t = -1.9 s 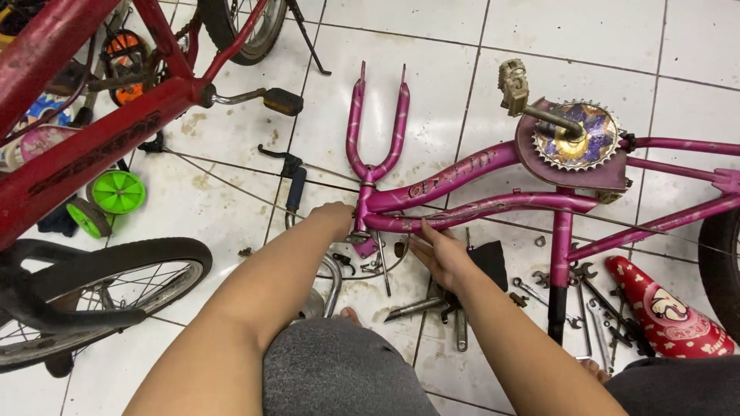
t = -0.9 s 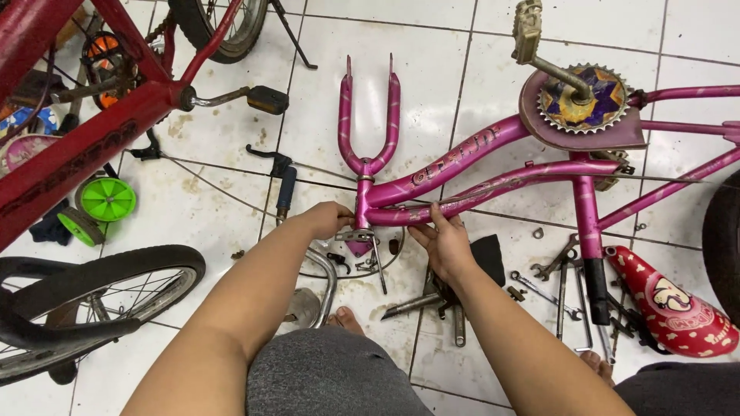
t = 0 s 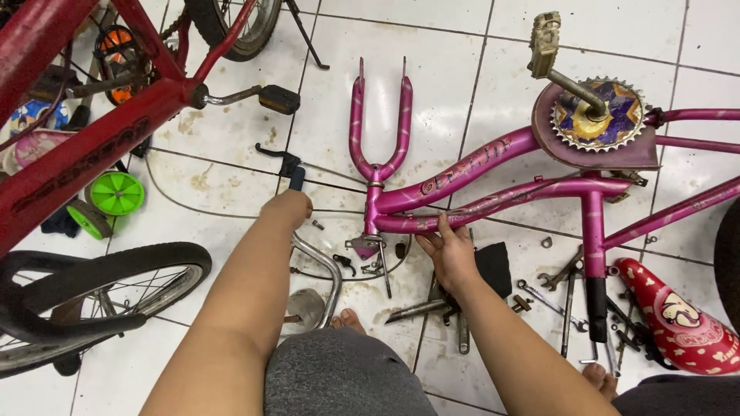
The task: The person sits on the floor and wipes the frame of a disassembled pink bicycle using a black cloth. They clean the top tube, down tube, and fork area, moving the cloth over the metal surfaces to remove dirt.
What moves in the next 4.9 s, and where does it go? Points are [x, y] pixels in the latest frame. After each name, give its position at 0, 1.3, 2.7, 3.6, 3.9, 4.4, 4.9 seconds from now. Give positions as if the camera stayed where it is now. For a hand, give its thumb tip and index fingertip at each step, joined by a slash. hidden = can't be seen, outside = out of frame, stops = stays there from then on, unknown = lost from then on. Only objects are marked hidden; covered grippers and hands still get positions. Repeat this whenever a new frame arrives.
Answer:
pink bicycle frame: [523, 192] [525, 200] [534, 191] [535, 185] [548, 179] [552, 178] [546, 186]
black brake lever with cable: [225, 215] [235, 235] [230, 247] [227, 235] [238, 236] [233, 258] [231, 237]
left hand: [306, 211]/[308, 212] [344, 233]/[354, 216] [333, 208]/[332, 211] [317, 198]/[314, 199] [360, 214]/[359, 206] [376, 224]/[377, 228] [366, 220]/[365, 225]
right hand: [443, 211]/[444, 211] [431, 216]/[445, 221] [432, 208]/[446, 215] [438, 203]/[449, 209] [456, 194]/[455, 207] [480, 192]/[462, 206] [476, 199]/[456, 210]

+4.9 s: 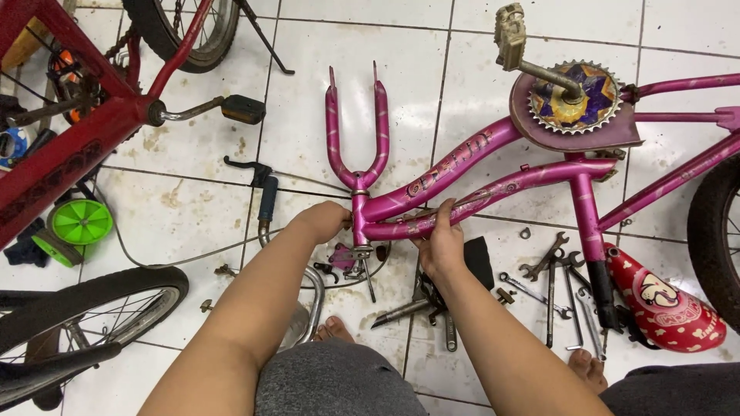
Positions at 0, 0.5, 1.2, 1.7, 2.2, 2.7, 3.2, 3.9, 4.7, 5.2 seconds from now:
pink bicycle frame: [520, 181] [516, 182] [504, 195] [498, 198] [503, 199] [501, 199] [500, 195] [488, 197] [485, 198] [485, 203]
black brake lever with cable: [208, 254] [209, 249] [206, 256] [206, 256] [212, 255] [210, 253] [207, 256] [217, 234] [217, 221] [219, 220]
left hand: [347, 226]/[347, 230] [345, 211]/[345, 206] [380, 244]/[383, 194] [364, 240]/[375, 196] [369, 248]/[348, 233] [358, 241]/[346, 229] [359, 240]/[348, 228] [348, 239]/[344, 234] [345, 239]/[342, 236] [339, 236]/[331, 231]
right hand: [452, 198]/[435, 210] [434, 193]/[431, 210] [419, 224]/[415, 209] [432, 226]/[424, 219] [417, 226]/[423, 221] [431, 223]/[430, 220] [440, 223]/[436, 220] [510, 206]/[513, 209] [626, 174]/[637, 178] [548, 191]/[555, 174]

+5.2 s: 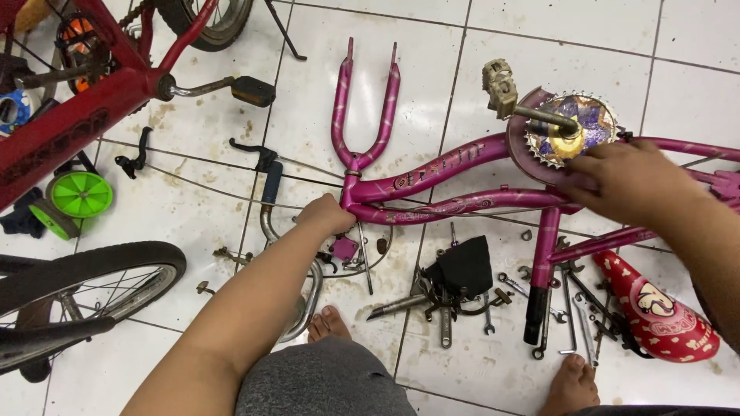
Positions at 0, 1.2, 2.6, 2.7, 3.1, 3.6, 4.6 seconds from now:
black brake lever with cable: [231, 195] [216, 174] [339, 377] [349, 398] outside stops
left hand: [348, 221]/[340, 217] [227, 173]/[234, 165] [285, 311]/[297, 294] [295, 307]/[307, 285] [293, 286]/[302, 272] [299, 270]/[306, 258] [435, 305]/[430, 283]
right hand: [561, 188]/[569, 172] [439, 232]/[440, 200] [454, 261]/[445, 235] [452, 264]/[443, 240] [454, 286]/[451, 264] [459, 319]/[461, 282] [485, 340]/[484, 300]

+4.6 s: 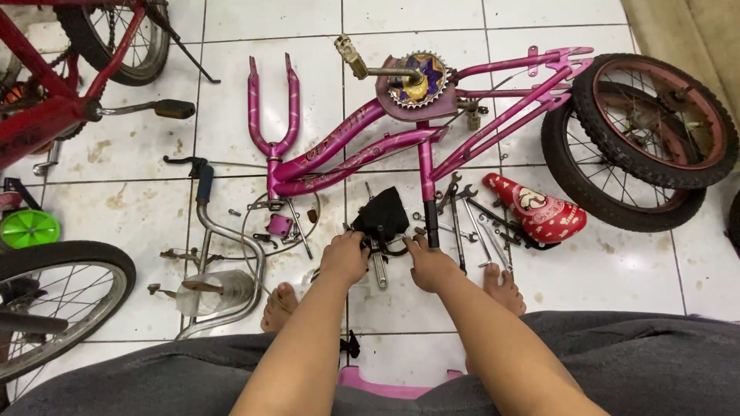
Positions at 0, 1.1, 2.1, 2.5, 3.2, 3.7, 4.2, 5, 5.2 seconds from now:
black cloth: [383, 215] [407, 217] [376, 204] [373, 184] [388, 189] [378, 188] [378, 161] [403, 167] [394, 154]
left hand: [365, 249]/[361, 236] [371, 235]/[365, 222] [389, 199]/[369, 205] [369, 178]/[362, 171] [387, 199]/[375, 151] [382, 188]/[372, 180] [378, 172]/[371, 165] [400, 155]/[392, 146] [394, 143]/[386, 141]
right hand: [415, 269]/[409, 239] [404, 258]/[421, 238] [387, 231]/[384, 214] [386, 203]/[395, 183] [389, 184]/[384, 171] [381, 173]/[392, 158] [387, 144]/[390, 144] [399, 156]/[411, 141] [404, 158]/[397, 135]

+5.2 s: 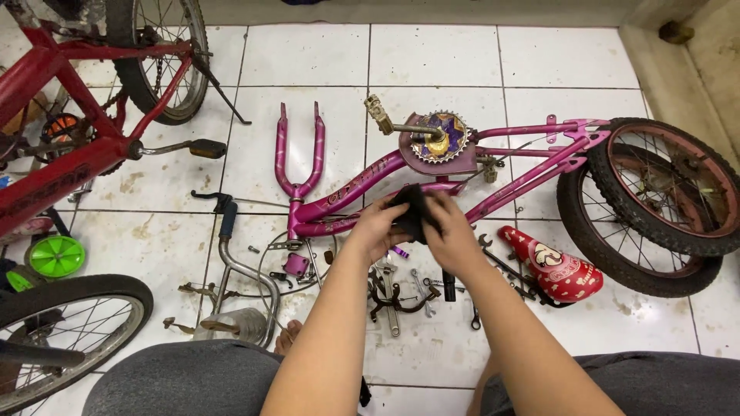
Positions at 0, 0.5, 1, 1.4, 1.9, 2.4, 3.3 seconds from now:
pink bicycle frame: [399, 173] [411, 186] [406, 182] [409, 186] stops
black cloth: [413, 213] [453, 137] [426, 151] [457, 144] [469, 134] [457, 144] [446, 132]
left hand: [414, 202]/[405, 197] [405, 221]/[391, 197] [393, 217]/[390, 195] stops
right hand: [424, 219]/[418, 197] [459, 165]/[455, 138] [431, 173]/[417, 158] [469, 165]/[455, 157] [480, 152]/[467, 142] [460, 168]/[454, 138] [463, 145]/[449, 131]

